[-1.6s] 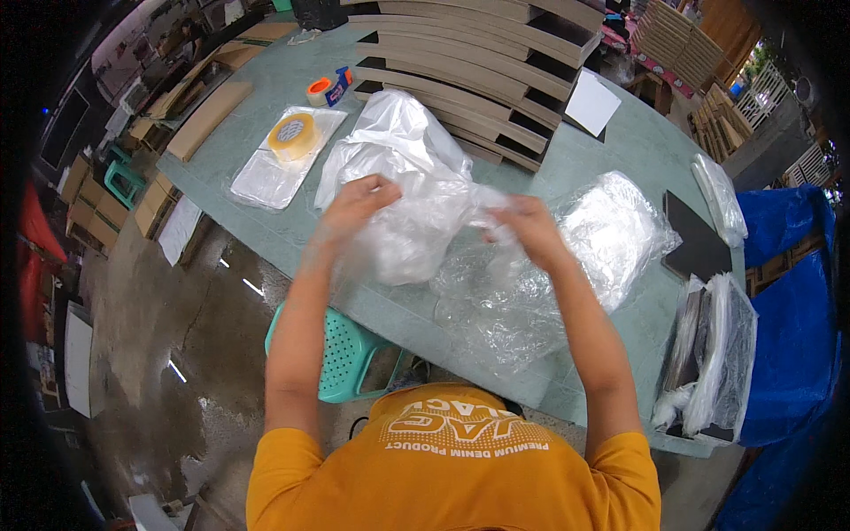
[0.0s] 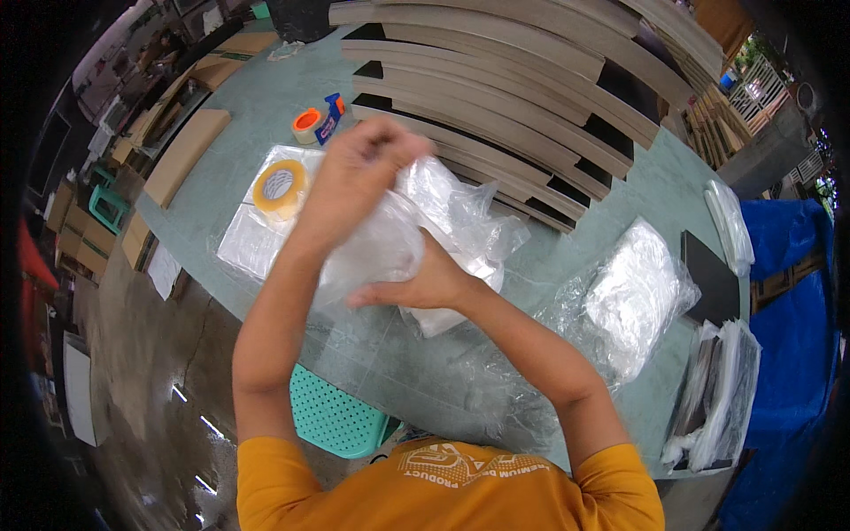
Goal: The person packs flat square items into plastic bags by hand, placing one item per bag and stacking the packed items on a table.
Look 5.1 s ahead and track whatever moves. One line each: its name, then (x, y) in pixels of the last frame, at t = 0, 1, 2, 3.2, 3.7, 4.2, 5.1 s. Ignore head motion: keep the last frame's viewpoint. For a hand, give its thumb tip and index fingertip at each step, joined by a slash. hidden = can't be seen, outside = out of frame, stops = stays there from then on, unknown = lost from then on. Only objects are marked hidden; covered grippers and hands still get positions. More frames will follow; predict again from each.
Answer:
bundle of white plastic bags: (372, 246) (435, 266) stops
large clear pack of plastic bags: (627, 295) (622, 303) (601, 314) (576, 300) stops
left hand: (408, 152)/(395, 153) (377, 307)/(392, 301) (609, 328)/(608, 310) (564, 397)/(576, 390) (573, 390)/(558, 384) (499, 378)/(494, 362) (532, 386)/(530, 373)
right hand: (374, 278)/(377, 206) (553, 371)/(559, 366) (551, 439)/(554, 434) (614, 343)/(617, 331) (607, 339)/(613, 337) stops

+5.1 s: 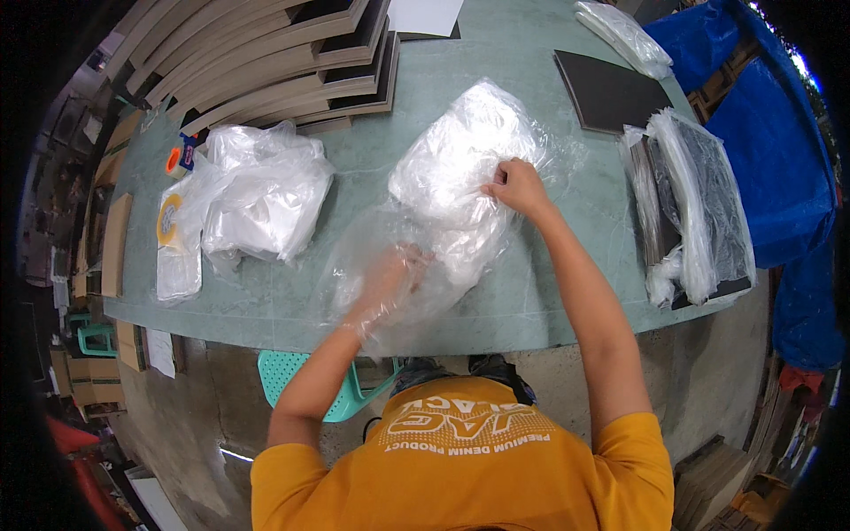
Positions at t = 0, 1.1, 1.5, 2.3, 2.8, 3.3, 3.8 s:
large clear pack of plastic bags: (462, 166) (462, 165) (460, 159) (464, 162) (453, 185) (457, 166) (319, 333)
clear plastic bag: hidden hidden hidden hidden hidden (656, 266) (530, 259)
left hand: (421, 269)/(417, 258) (475, 246)/(481, 229) (472, 234)/(474, 226) (434, 268)/(441, 250) (195, 322)/(204, 326) (384, 255)/(352, 216) (174, 415)/(169, 384)
right hand: (487, 191)/(502, 185) (489, 184)/(501, 181) (482, 166)/(494, 165) (466, 199)/(482, 153) (434, 168)/(441, 116) (690, 219)/(678, 229) (528, 234)/(506, 248)

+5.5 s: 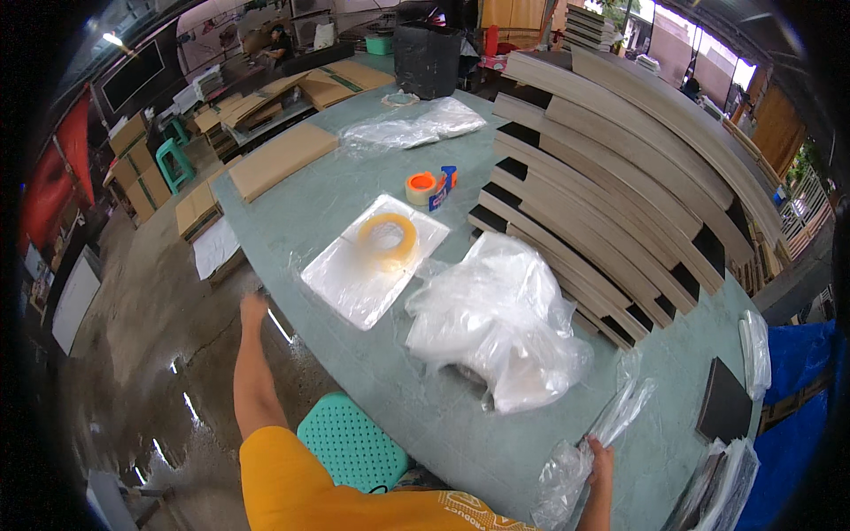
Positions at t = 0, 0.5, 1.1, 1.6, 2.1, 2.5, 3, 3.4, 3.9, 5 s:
stack of black and white square boards: (651, 100) (651, 100) (651, 100) (651, 100) (651, 100) (651, 100) (666, 110) (655, 98) (671, 107) (407, 312)
clear plastic bag: (587, 449) (568, 464) (549, 467) (554, 462) (553, 458) (544, 444) (561, 439) (561, 437) (565, 438) (519, 388)
left hand: (250, 302)/(246, 302) (342, 483)/(354, 489) (383, 455)/(391, 451) (376, 460)/(384, 455) (395, 475)/(400, 477) (396, 350)/(390, 342) (768, 212)/(755, 208) (760, 167)/(742, 171) (747, 143)/(739, 141) (287, 301)/(333, 273)
right hand: (591, 433)/(586, 436) (572, 457)/(574, 454) (546, 470)/(558, 460) (552, 465)/(563, 452) (547, 466)/(559, 455) (538, 461)/(550, 448) (551, 447)/(558, 444) (551, 445)/(558, 440) (558, 439)/(562, 440) (504, 330)/(515, 335)

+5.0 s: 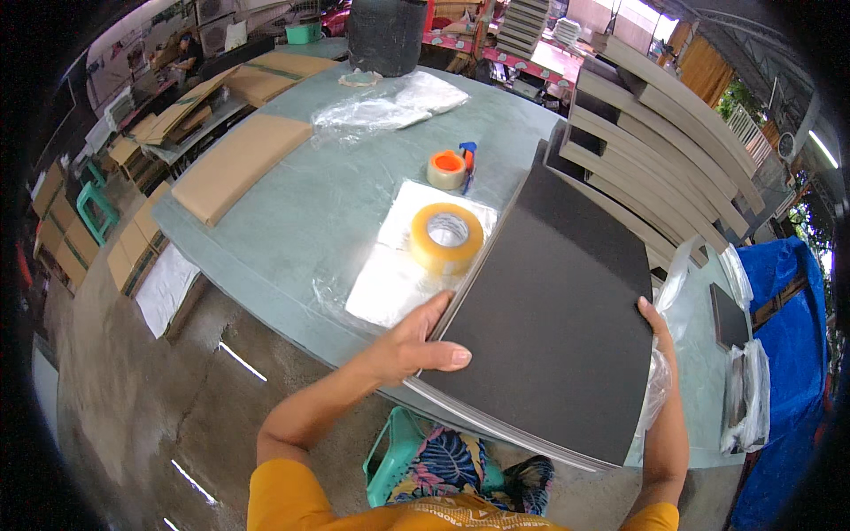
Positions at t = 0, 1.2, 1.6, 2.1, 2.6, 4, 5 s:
stack of black and white square boards: (551, 312) (534, 415) (596, 457) stops
clear plastic bag: (661, 345) (620, 452) (629, 507) (519, 430) (508, 466) (395, 435) (503, 455)
left hand: (468, 356)/(479, 293) (437, 462)/(439, 425) (567, 499)/(580, 457) (423, 408)/(418, 400) (532, 491)/(520, 485) (455, 484)/(453, 466) (471, 450)/(471, 442)
right hand: (646, 300)/(628, 303) (591, 449)/(609, 428) (627, 515)/(580, 519) (573, 485)/(560, 486) (616, 481)/(592, 487) (455, 502)/(452, 481) (534, 491)/(531, 488)

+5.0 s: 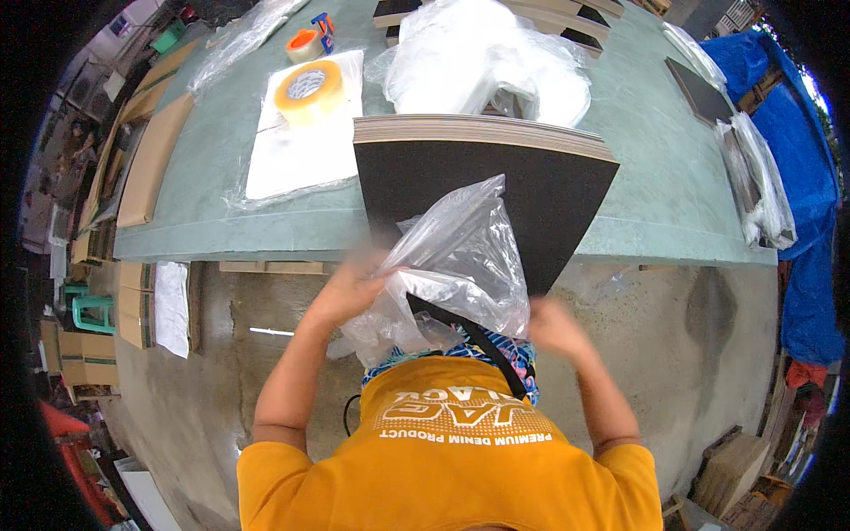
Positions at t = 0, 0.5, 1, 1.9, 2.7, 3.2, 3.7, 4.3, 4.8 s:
clear plastic bag: (449, 272) (467, 278) (444, 289) (510, 286) (486, 291) (475, 204) (461, 338) (453, 425) (464, 413)
black and white square board: hidden hidden hidden hidden hidden (474, 247) (461, 348) (453, 425) (464, 413)
left hand: (403, 276)/(407, 269) (431, 284)/(425, 281) (381, 250)/(367, 242) (473, 265)/(479, 265) (386, 367)/(374, 352) (321, 199)/(360, 133) (333, 327)/(356, 314) (396, 320)/(391, 293) (343, 415)/(362, 410)
right hand: (518, 312)/(517, 310) (575, 369)/(581, 360) (526, 251)/(523, 253) (509, 277)/(509, 247) (588, 252)/(580, 226) (618, 218)/(601, 156) (575, 340)/(570, 325) (513, 301)/(521, 283) (612, 433)/(555, 450)

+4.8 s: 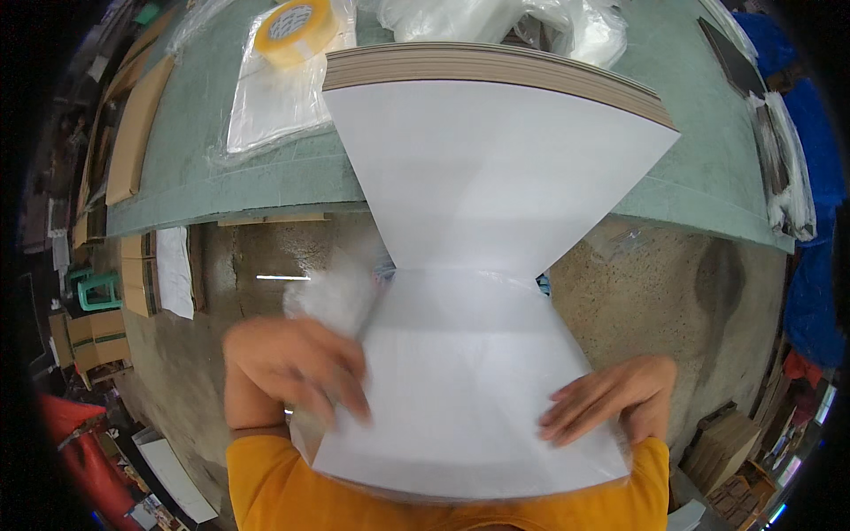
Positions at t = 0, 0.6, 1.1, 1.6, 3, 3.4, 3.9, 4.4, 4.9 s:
clear plastic bag: (332, 295) (503, 201) (417, 237) (489, 205) (477, 252) (519, 300) (431, 168) (489, 298) (465, 382)
black and white square board: (485, 173) (485, 173) (485, 173) (485, 173) (485, 173) (485, 173) (485, 173) (494, 313) (465, 382)
left hand: (337, 408)/(359, 399) (513, 240)/(516, 174) (362, 239)/(358, 199) (448, 200)/(424, 216) (479, 239)/(488, 217) (404, 409)/(435, 368) (258, 124)/(250, 85) (323, 291)/(340, 266) (364, 271)/(357, 260)
right hand: (633, 437)/(571, 447) (510, 248)/(501, 238) (497, 270)/(504, 245) (658, 182)/(617, 167) (507, 367)/(476, 335) (560, 334)/(560, 294) (646, 215)/(650, 158) (645, 299)/(632, 281) (588, 260)/(584, 258)

